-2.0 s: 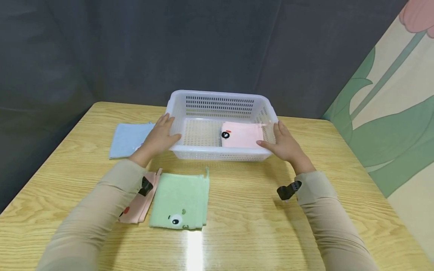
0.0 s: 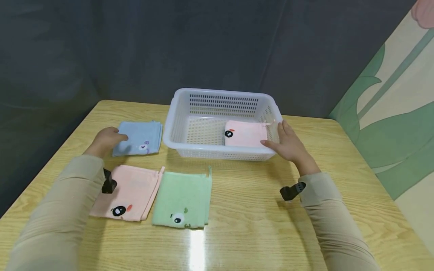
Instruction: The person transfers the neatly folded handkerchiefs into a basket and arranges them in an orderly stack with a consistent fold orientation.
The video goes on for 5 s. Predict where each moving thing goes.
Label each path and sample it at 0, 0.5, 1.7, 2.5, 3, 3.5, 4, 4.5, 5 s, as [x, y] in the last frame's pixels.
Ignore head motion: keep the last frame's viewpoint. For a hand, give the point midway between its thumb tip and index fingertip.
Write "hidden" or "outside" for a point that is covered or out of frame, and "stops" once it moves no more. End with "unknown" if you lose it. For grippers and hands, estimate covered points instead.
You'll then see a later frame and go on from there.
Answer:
folded blue handkerchief: [138, 139] [138, 139] [143, 136] [141, 132] [139, 126] [134, 114] [136, 105] [143, 101] [154, 102]
left hand: [126, 134] [124, 140] [130, 133] [135, 119] [135, 114] [129, 104] [129, 93] [136, 89] [149, 90]

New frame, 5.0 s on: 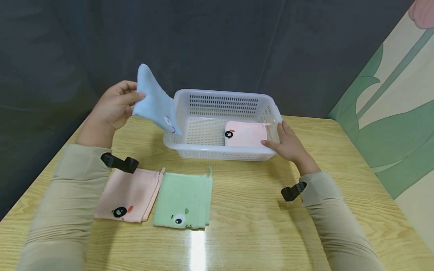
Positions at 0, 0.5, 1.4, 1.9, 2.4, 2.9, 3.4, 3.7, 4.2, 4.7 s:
folded blue handkerchief: [155, 102] [168, 104] [182, 113] [189, 117] [194, 119] [199, 120] [204, 121] [207, 123] [213, 124] [212, 127]
left hand: [150, 91] [163, 94] [181, 101] [189, 106] [194, 110] [200, 111] [206, 113] [209, 114] [216, 116] [215, 119]

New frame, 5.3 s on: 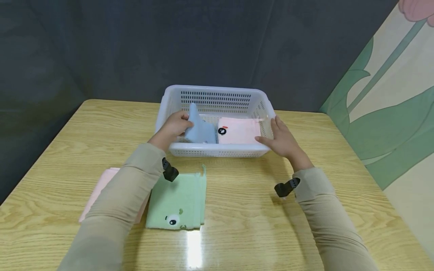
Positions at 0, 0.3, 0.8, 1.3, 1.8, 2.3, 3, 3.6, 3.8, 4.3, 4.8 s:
left hand: [197, 122] [192, 123] [189, 122] [188, 121] [197, 122] [190, 121] [182, 124] [174, 128] [171, 131] [161, 137] [151, 145]

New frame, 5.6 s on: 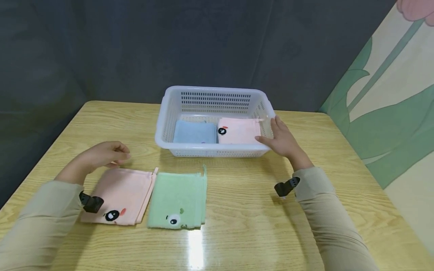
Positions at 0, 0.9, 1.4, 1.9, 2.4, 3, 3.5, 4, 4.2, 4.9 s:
folded pink handkerchief: [122, 196] [122, 196] [122, 196] [122, 196] [122, 195] [123, 195] [122, 194] [120, 191] [119, 190] [119, 185]
left hand: [135, 154] [125, 162] [118, 167] [115, 173] [116, 174] [119, 172] [120, 169] [117, 165] [116, 163] [115, 158]

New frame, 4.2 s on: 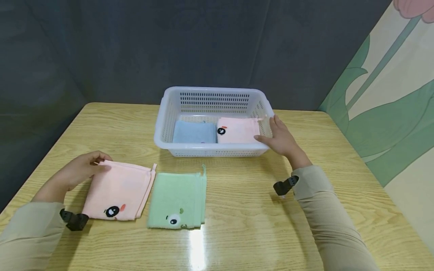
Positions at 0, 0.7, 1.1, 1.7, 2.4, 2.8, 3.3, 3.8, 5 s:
folded pink handkerchief: [119, 190] [120, 186] [119, 184] [118, 177] [117, 172] [116, 169] [113, 164] [111, 159] [122, 136]
left hand: [116, 164] [115, 159] [113, 157] [109, 152] [107, 149] [105, 147] [97, 143] [98, 137] [103, 108]

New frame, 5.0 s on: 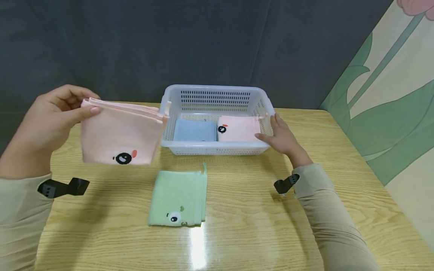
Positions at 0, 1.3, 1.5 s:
folded pink handkerchief: [123, 133] [150, 115] [153, 115]
left hand: [103, 105] [131, 86] [134, 86]

